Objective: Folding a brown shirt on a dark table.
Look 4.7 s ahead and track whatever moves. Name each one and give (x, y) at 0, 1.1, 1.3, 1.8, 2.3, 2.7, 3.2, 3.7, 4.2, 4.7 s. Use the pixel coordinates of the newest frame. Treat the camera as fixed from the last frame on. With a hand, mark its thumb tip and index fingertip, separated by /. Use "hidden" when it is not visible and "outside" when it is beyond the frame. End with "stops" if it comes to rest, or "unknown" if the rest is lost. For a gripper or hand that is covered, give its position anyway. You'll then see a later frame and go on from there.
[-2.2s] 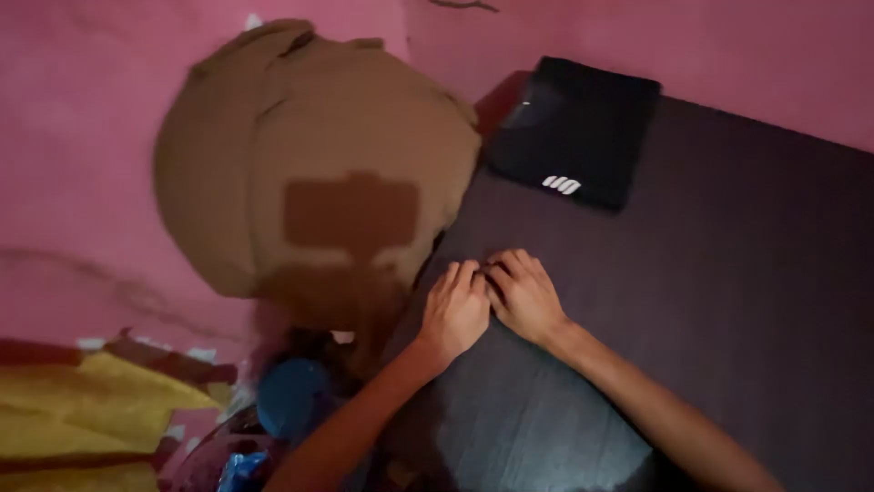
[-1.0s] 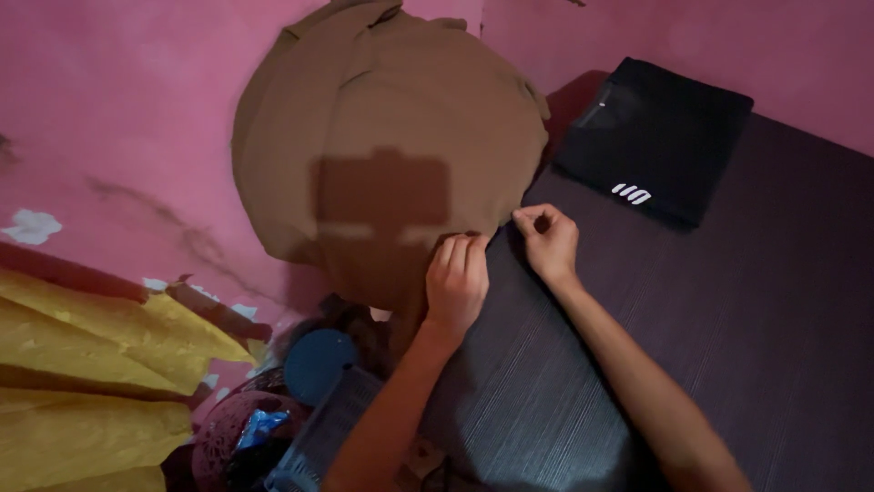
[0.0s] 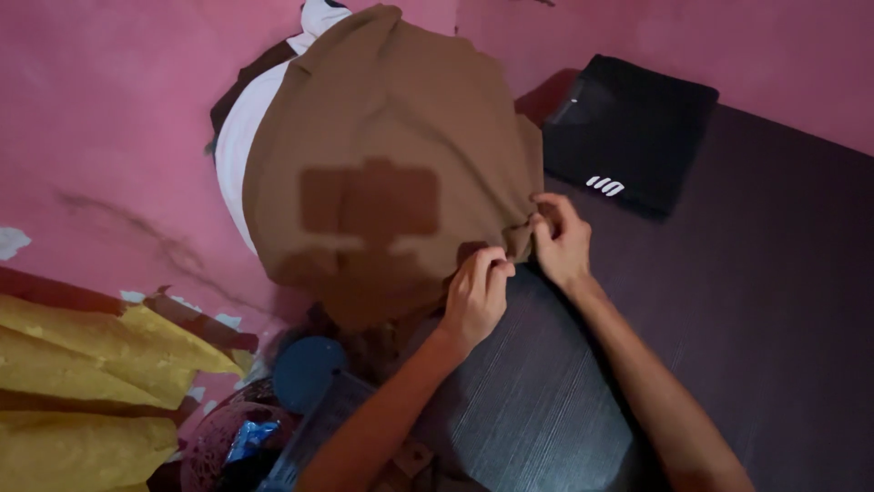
brown long-sleeved shirt: (389, 167) (459, 215) (489, 239) (553, 291) (656, 360) (806, 387) (843, 393) (838, 409) (827, 439) (806, 457)
left hand: (506, 259)/(510, 275) (566, 338)/(570, 287) (594, 363)/(602, 316) (648, 423)/(678, 383) outside outside/(829, 477) (675, 367)/(703, 328) (667, 405)/(647, 384) (732, 340)/(756, 278) (726, 275)/(740, 284)
right hand: (536, 218)/(534, 200) (582, 321)/(593, 301) (615, 353)/(642, 361) (667, 322)/(646, 286) (724, 370)/(705, 319) (830, 381)/(847, 343) (873, 379)/outside outside (834, 392)/outside outside

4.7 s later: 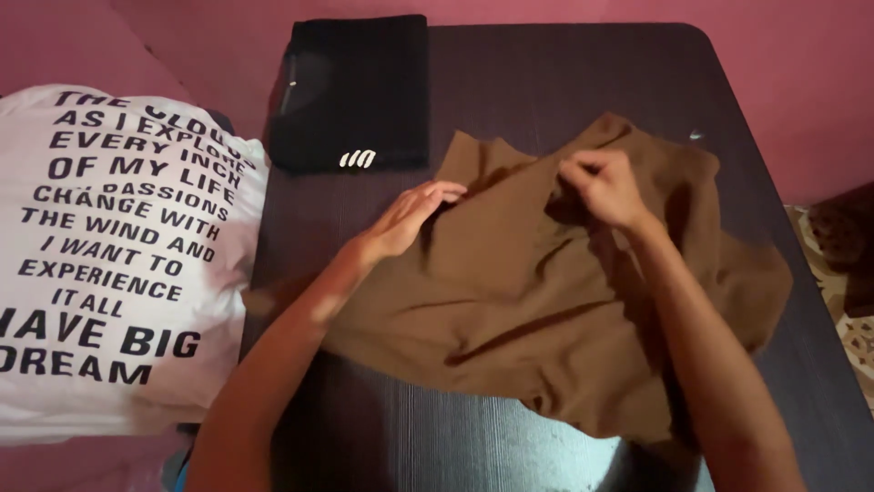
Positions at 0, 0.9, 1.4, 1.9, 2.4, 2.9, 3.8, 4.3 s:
brown long-sleeved shirt: (553, 287) (552, 262) (576, 259) (607, 239) (587, 215) (589, 210) (577, 172) (575, 173)
left hand: (438, 192)/(464, 192) (490, 175)/(491, 159) (546, 164)/(534, 139) (492, 263)/(497, 216) (436, 306)/(450, 234) (401, 237)/(420, 214) (473, 152)/(457, 157) (582, 252)/(572, 245)
right hand: (562, 170)/(567, 188) (602, 123)/(599, 111) (608, 181)/(623, 151) (625, 208)/(645, 195) (584, 233)/(602, 183) (589, 362)/(576, 284) (610, 175)/(613, 188) (664, 162)/(642, 171)

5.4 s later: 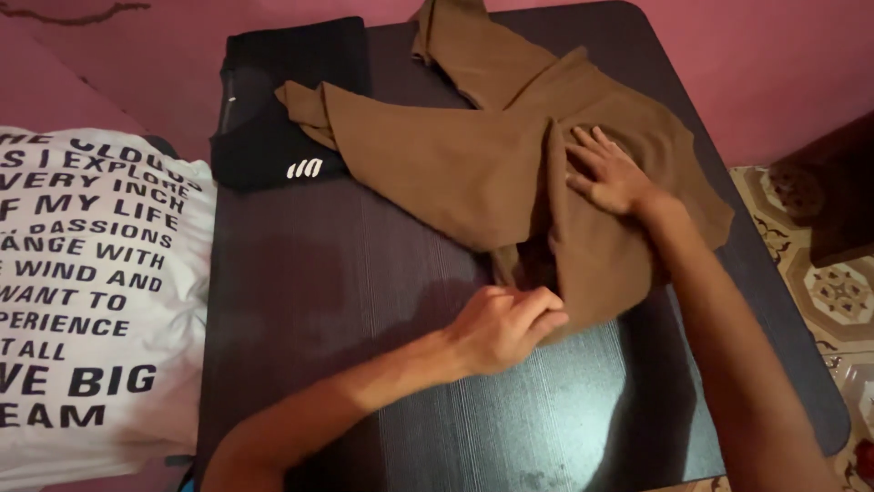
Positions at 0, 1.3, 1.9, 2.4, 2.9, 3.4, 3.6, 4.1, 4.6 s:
brown long-sleeved shirt: (539, 171) (529, 182) (539, 184) (520, 212) (509, 230) (493, 260) (487, 277) (485, 293) (461, 313)
left hand: (562, 317)/(554, 316) (453, 302)/(468, 291) (438, 239)/(434, 222) (329, 292)/(336, 294) (293, 298)/(304, 281) (300, 412)/(276, 422) (301, 369)/(298, 347) (343, 390)/(303, 331) (310, 296)/(278, 253)
right hand: (565, 179)/(566, 147) (577, 221)/(582, 199) (558, 244)/(584, 220) (653, 312)/(641, 290) (601, 251)/(602, 219) (619, 246)/(631, 227) (619, 229)/(627, 216) (590, 240)/(604, 202) (556, 215)/(565, 177)

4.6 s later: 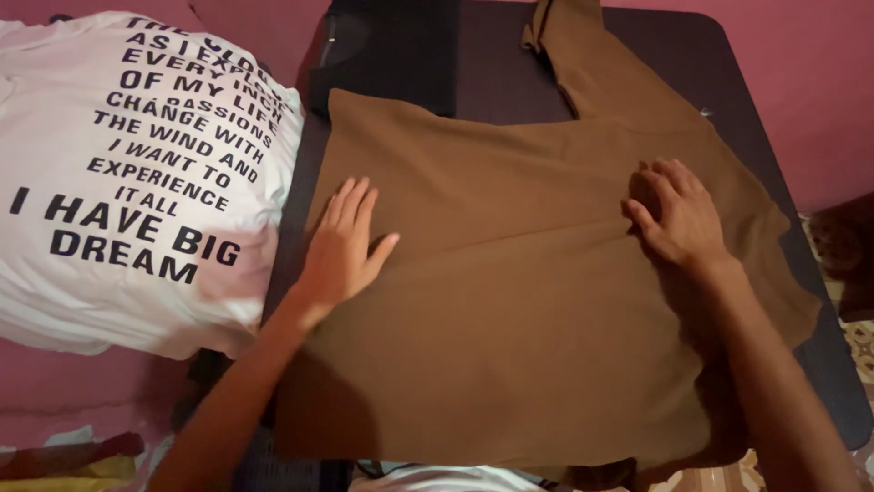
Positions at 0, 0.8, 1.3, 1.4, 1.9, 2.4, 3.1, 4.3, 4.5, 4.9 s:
brown long-sleeved shirt: (526, 280) (516, 277) (517, 278) (518, 276) (522, 251) (533, 225) (530, 211) (539, 203) stops
left hand: (393, 236)/(374, 190) (382, 156)/(373, 134) (369, 134)/(362, 125) (374, 127)/(361, 116) (374, 75)/(369, 60) (386, 49)/(386, 9) (400, 33)/(401, 2) (515, 157)/(508, 111) (532, 170)/(514, 129) (479, 176)/(468, 132)
right hand: (630, 208)/(644, 175) (642, 161)/(650, 138) (632, 155)/(657, 130) (632, 153)/(659, 129) (639, 135)/(666, 114) (647, 108)/(671, 89) (662, 108)/(686, 98) (569, 156)/(589, 114) (539, 173)/(559, 135) (601, 181)/(615, 144)

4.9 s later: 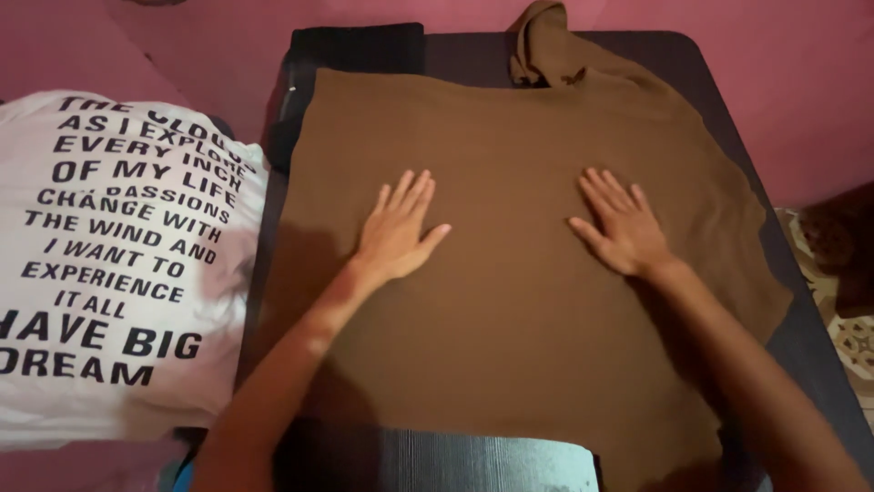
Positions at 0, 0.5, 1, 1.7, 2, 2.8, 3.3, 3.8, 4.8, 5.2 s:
brown long-sleeved shirt: (512, 253) (508, 250) (509, 255) (502, 252) (506, 264) (500, 267) (506, 266) stops
left hand: (444, 230)/(429, 183) (355, 232)/(337, 189) (374, 234)/(357, 194) (753, 399)/(733, 325) (745, 404)/(749, 336) (754, 354)/(767, 373) (749, 320)/(823, 340) (793, 374)/(796, 337) (379, 332)/(350, 282) (367, 359)/(330, 307)
right hand: (573, 223)/(584, 180) (639, 220)/(649, 182) (729, 275)/(727, 261) (754, 322)/(781, 311) (754, 325)/(796, 312) (734, 439)/(749, 440) (783, 442)/(811, 430) (840, 465)/(857, 468) (627, 346)/(654, 298) (632, 354)/(654, 298)

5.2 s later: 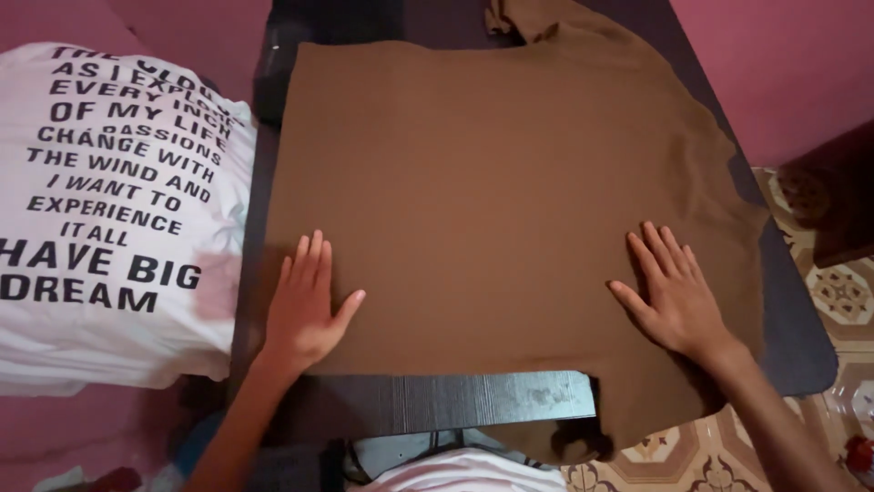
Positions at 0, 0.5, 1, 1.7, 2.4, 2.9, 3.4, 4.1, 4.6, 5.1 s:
brown long-sleeved shirt: (498, 212) (508, 207) (496, 216) (511, 215) (492, 207) (492, 201) (506, 189) (500, 205) (487, 208) (488, 207)
left hand: (360, 296)/(324, 245) (354, 263)/(321, 214) (390, 228)/(353, 187) (517, 50)/(497, 49) (551, 10)/outside (564, 20)/outside outside (593, 93)/(619, 71) (568, 207)/(594, 185) (572, 277)/(608, 260)
right hand: (616, 289)/(639, 236) (599, 245)/(615, 199) (598, 223)/(608, 197) (630, 111)/(644, 90) (634, 97)/(650, 77) (635, 96)/(650, 75) (630, 91)/(657, 67) (670, 126)/(684, 110) (637, 186)/(639, 167) (646, 184)/(636, 168)

